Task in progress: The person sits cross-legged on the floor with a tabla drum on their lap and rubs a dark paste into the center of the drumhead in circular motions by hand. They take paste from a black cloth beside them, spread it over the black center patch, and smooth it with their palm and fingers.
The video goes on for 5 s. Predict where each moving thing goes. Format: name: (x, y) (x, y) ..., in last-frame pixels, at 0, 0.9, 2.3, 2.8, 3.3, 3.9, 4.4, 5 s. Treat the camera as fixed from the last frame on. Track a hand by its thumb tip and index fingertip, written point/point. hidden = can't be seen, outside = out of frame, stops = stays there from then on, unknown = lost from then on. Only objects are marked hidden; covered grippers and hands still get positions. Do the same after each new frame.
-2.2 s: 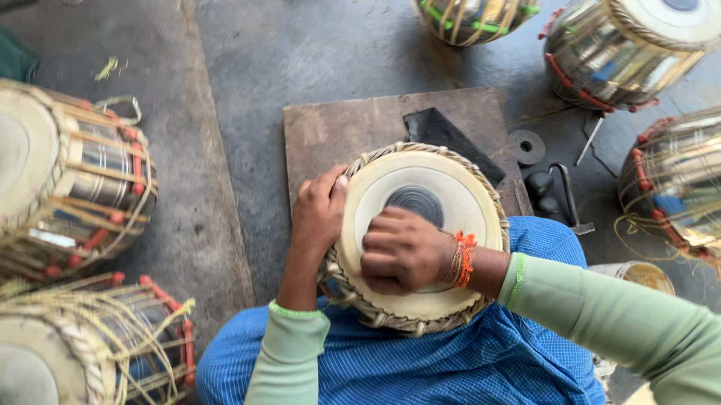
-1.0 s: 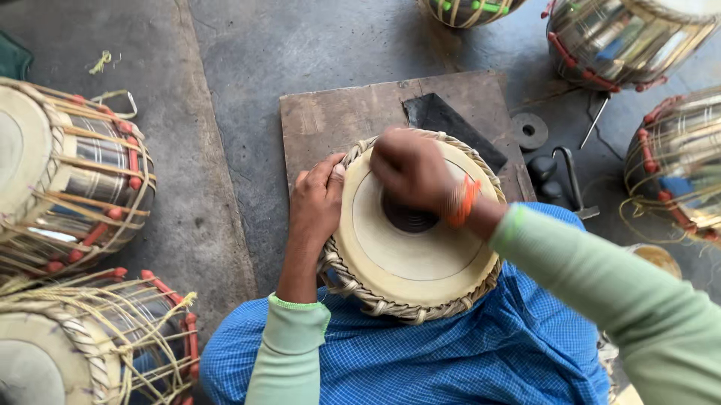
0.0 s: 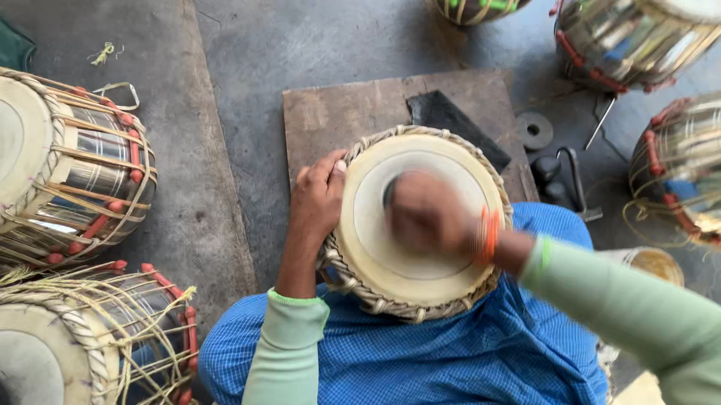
right hand: (398, 200)/(413, 209) (394, 185)/(414, 183) (398, 177)/(408, 180) (393, 197)/(406, 193) (392, 184)/(409, 184) (384, 226)/(401, 220) (391, 174)/(401, 170) (389, 222)/(399, 218)

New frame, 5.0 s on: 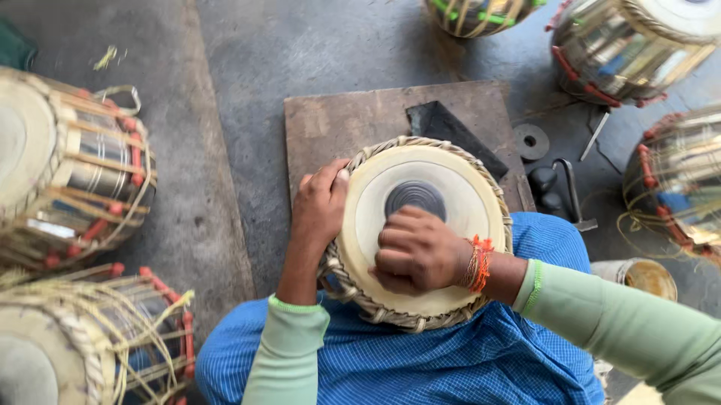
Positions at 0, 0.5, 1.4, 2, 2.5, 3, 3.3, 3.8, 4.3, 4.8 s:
tabla drum with cream head and braided rim: (417, 232) (413, 229) (395, 225) stops
left hand: (343, 175)/(346, 160) (342, 174)/(345, 159) (428, 185)/(431, 181) (452, 188)/(443, 190) (439, 176)/(431, 177) (427, 169)/(422, 173) (432, 166)/(424, 169) (459, 192)/(449, 193) (435, 160)/(429, 145) (434, 169)/(432, 163)
right hand: (388, 230)/(397, 225) (364, 181)/(376, 179) (446, 188)/(458, 153) (455, 193)/(463, 155) (458, 193)/(463, 160) (460, 192)/(464, 161) (459, 191)/(465, 160) (465, 191)/(467, 160) (475, 183)/(467, 161) (475, 184)/(466, 161)

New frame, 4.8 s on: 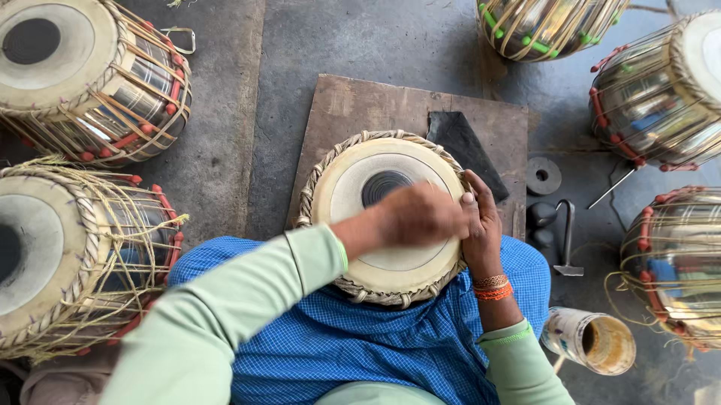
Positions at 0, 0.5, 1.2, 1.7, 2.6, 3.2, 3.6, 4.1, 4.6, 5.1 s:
left hand: (433, 171)/(433, 164) (435, 163)/(434, 156) (436, 169)/(439, 162) (436, 172)/(433, 164) (428, 160)/(426, 146) (436, 175)/(440, 158) (438, 174)/(446, 160) (426, 174)/(423, 167) (412, 188)/(401, 190) (407, 180)/(399, 179)

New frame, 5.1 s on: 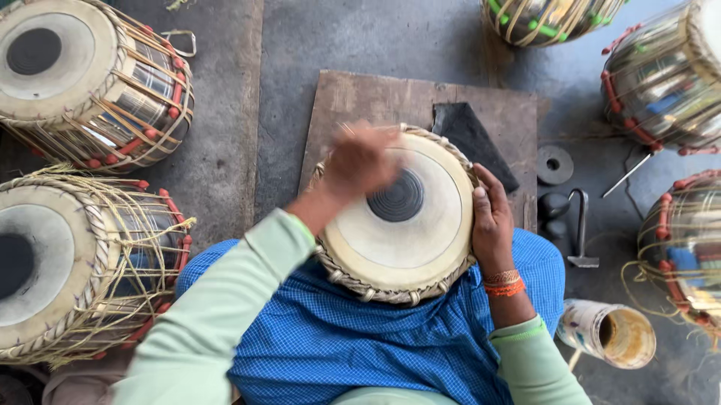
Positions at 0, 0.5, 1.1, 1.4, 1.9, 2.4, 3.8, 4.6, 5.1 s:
left hand: (414, 175)/(405, 175) (430, 214)/(424, 207) (433, 179)/(431, 169) (428, 159)/(424, 146) (453, 202)/(444, 195) (440, 154)/(431, 148) (438, 161)/(436, 152) (440, 160)/(438, 151) (453, 186)/(453, 177)

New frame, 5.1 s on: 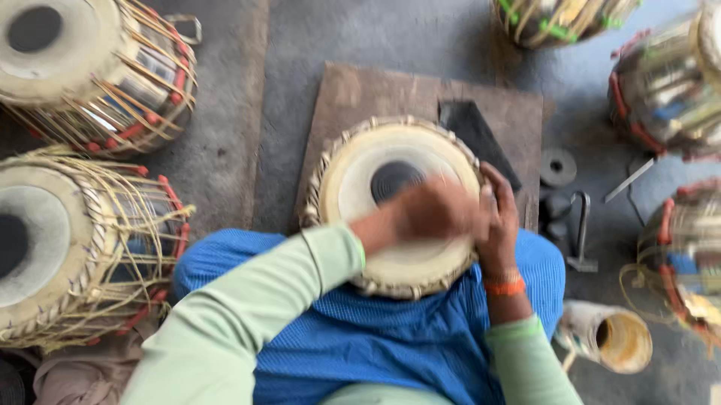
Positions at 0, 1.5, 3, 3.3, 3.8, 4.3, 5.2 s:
left hand: (455, 185)/(456, 175) (447, 162)/(445, 151) (439, 197)/(447, 170) (443, 158)/(438, 134) (451, 222)/(441, 211) (437, 150)/(434, 143) (447, 205)/(441, 199)

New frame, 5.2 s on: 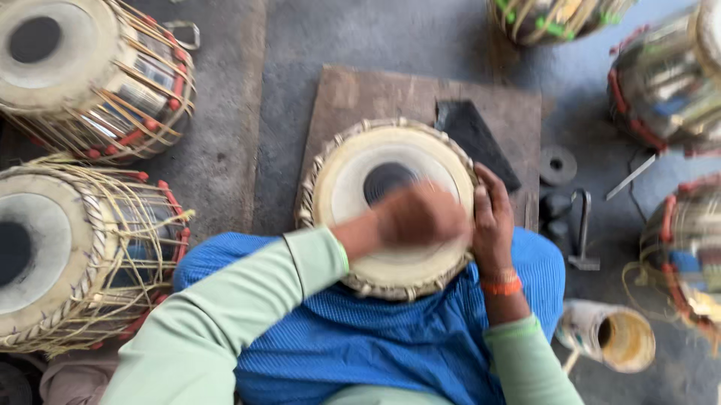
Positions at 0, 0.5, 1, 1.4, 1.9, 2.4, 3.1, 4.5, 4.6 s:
left hand: (446, 205)/(440, 199) (412, 180)/(400, 173) (440, 229)/(428, 211) (459, 242)/(448, 219) (442, 166)/(443, 148) (446, 213)/(452, 191) (450, 195)/(445, 175) (467, 212)/(450, 184) (465, 225)/(446, 200)

